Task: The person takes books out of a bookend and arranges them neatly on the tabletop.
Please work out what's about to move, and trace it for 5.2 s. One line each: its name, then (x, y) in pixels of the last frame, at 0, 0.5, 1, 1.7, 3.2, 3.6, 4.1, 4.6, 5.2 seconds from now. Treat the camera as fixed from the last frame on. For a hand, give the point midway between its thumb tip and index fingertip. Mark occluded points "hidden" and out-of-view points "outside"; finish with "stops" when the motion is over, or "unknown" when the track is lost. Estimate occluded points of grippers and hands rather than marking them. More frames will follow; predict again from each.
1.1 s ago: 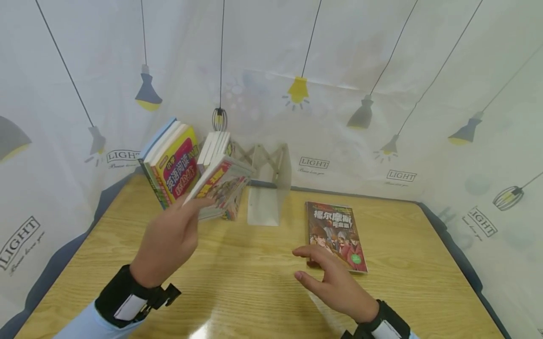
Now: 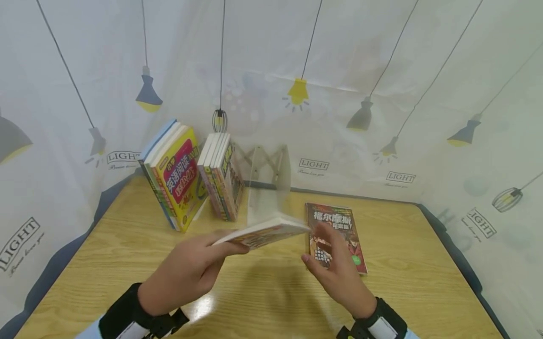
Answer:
white book with red title banner: (264, 233) (270, 252) (276, 254) (288, 235) (340, 224) (339, 232) (337, 235) stops
left hand: (241, 246) (252, 263) (254, 263) (243, 237) (236, 236) stops
right hand: (308, 235) (300, 246) (304, 252) (314, 242) (362, 231) (361, 238) (358, 241) (361, 241) (346, 236)

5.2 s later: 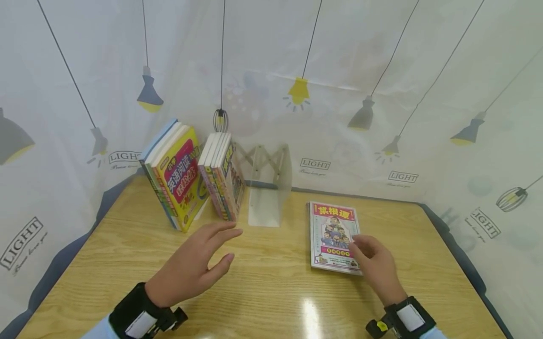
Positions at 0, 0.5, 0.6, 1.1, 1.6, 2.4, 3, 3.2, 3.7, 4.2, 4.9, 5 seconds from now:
left hand: (242, 239) (244, 239) (245, 239) (247, 240) (249, 242) (249, 244) (248, 242) (246, 242) (246, 238) (237, 215) (235, 195) (235, 192)
right hand: (347, 236) (317, 238) (312, 238) (304, 244) (306, 244) unknown

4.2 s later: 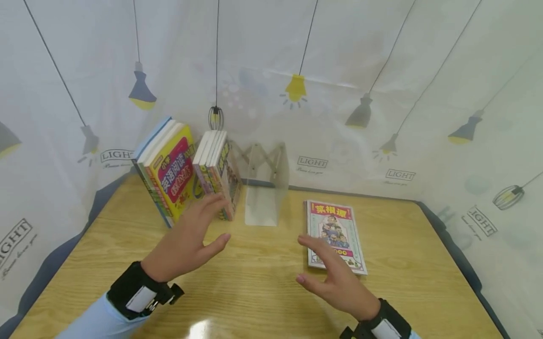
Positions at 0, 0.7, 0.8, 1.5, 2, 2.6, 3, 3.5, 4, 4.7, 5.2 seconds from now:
cream book with purple title banner: (226, 175) (226, 175) (226, 175) (226, 175) (226, 175) (226, 173) (238, 177) (238, 180) (232, 181) (223, 190) (219, 202)
left hand: (233, 216) (231, 195) (231, 191) (235, 184) (236, 195) (231, 189) (236, 192) (238, 200) (229, 201) (212, 214) (207, 227)

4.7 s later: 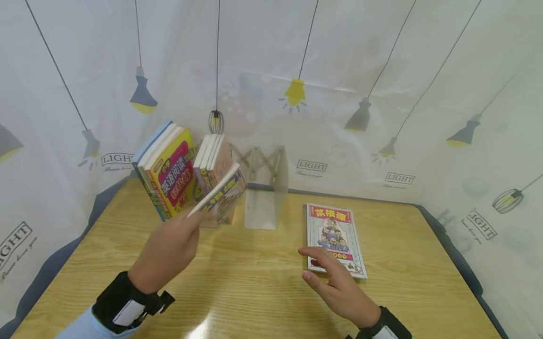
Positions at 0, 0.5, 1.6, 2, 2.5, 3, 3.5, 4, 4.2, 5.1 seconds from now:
cream book with purple title banner: (221, 193) (219, 204) (261, 260) (265, 269) (268, 267) (281, 252) (315, 227) (330, 229) (333, 236) (333, 240)
left hand: (211, 217) (206, 230) (236, 274) (235, 276) (241, 278) (240, 256) (236, 255) (236, 252) (236, 252) (238, 257)
right hand: (299, 256) (298, 256) (302, 252) (306, 264) (311, 259) (316, 255) (338, 237) (354, 234) (356, 238) (358, 241)

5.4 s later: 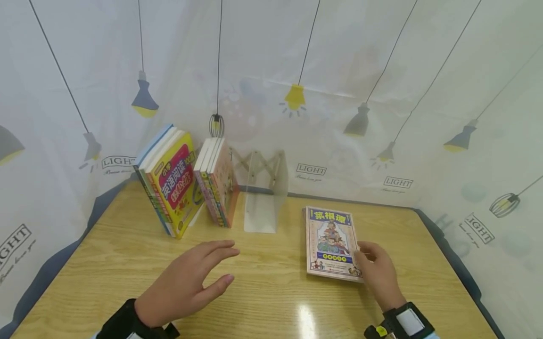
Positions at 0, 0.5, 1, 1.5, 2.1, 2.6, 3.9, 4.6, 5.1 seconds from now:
left hand: (240, 259) (239, 257) (241, 252) (242, 251) (244, 251) (243, 245) (235, 182) (227, 197) (229, 198)
right hand: (354, 242) (328, 239) (310, 244) (295, 248) unknown

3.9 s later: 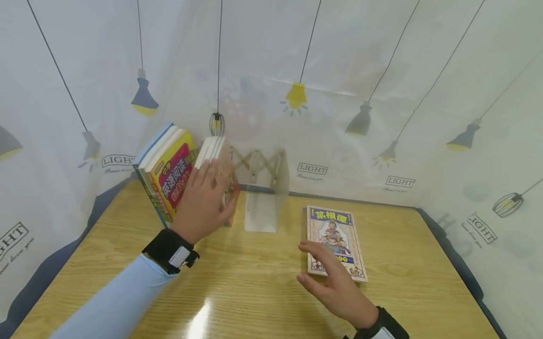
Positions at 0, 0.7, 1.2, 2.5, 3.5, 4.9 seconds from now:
peach illustrated book: (226, 177) (226, 177) (229, 179) (227, 179) (228, 186) (220, 194)
left hand: (235, 182) (227, 196) (230, 197) (231, 191) (226, 195) (208, 204)

